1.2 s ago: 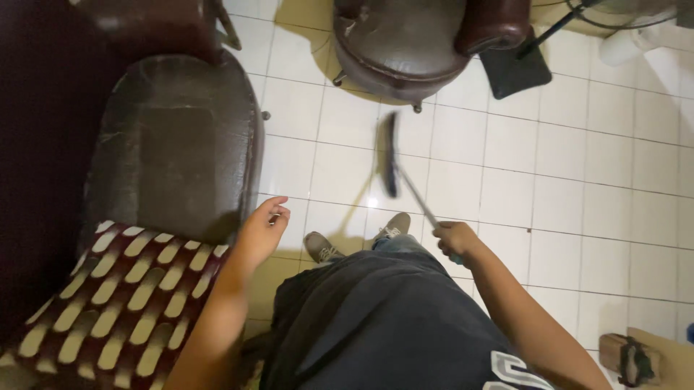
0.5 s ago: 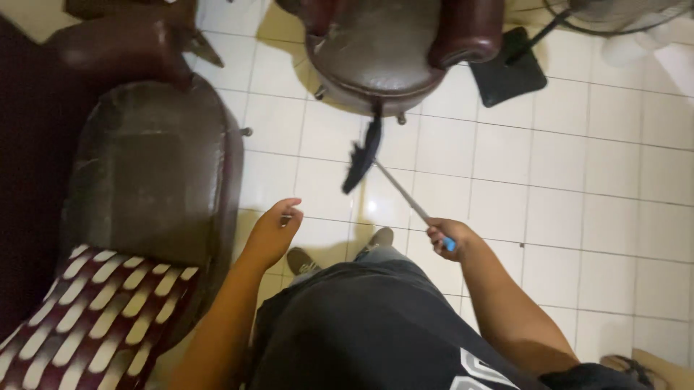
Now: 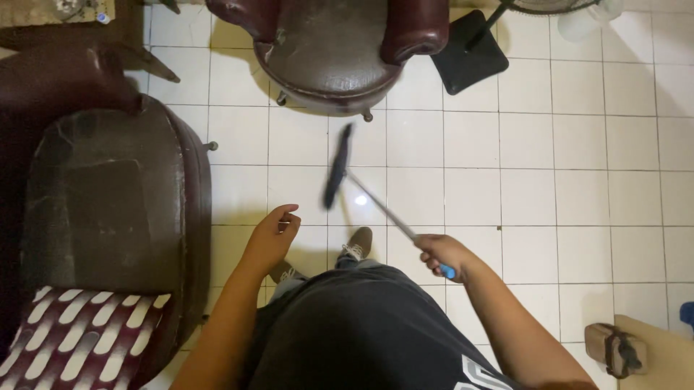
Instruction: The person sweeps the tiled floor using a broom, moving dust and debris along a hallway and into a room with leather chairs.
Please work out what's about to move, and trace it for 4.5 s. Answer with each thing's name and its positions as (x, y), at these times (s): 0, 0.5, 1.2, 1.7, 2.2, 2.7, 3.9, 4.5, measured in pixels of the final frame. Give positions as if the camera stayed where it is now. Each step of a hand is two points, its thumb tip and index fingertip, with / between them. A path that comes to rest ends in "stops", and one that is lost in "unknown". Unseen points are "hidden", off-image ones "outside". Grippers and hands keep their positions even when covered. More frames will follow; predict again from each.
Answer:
broom with black head and grey, blue-tipped handle: (368, 193) (419, 204) (366, 193) (450, 190) (305, 192) (277, 157) (302, 168) (260, 186)
left hand: (298, 221)/(297, 210) (325, 211)/(322, 201) (338, 205)/(335, 192) (320, 219)/(316, 208) (278, 210)/(278, 197) (190, 180)/(196, 169) (168, 170)/(176, 161) (195, 163)/(203, 153)
right hand: (417, 241)/(412, 242) (477, 251)/(470, 249) (413, 235)/(407, 236) (481, 236)/(475, 239) (365, 209)/(361, 214) (330, 195)/(327, 199) (345, 216)/(344, 220) (316, 235)/(314, 233)

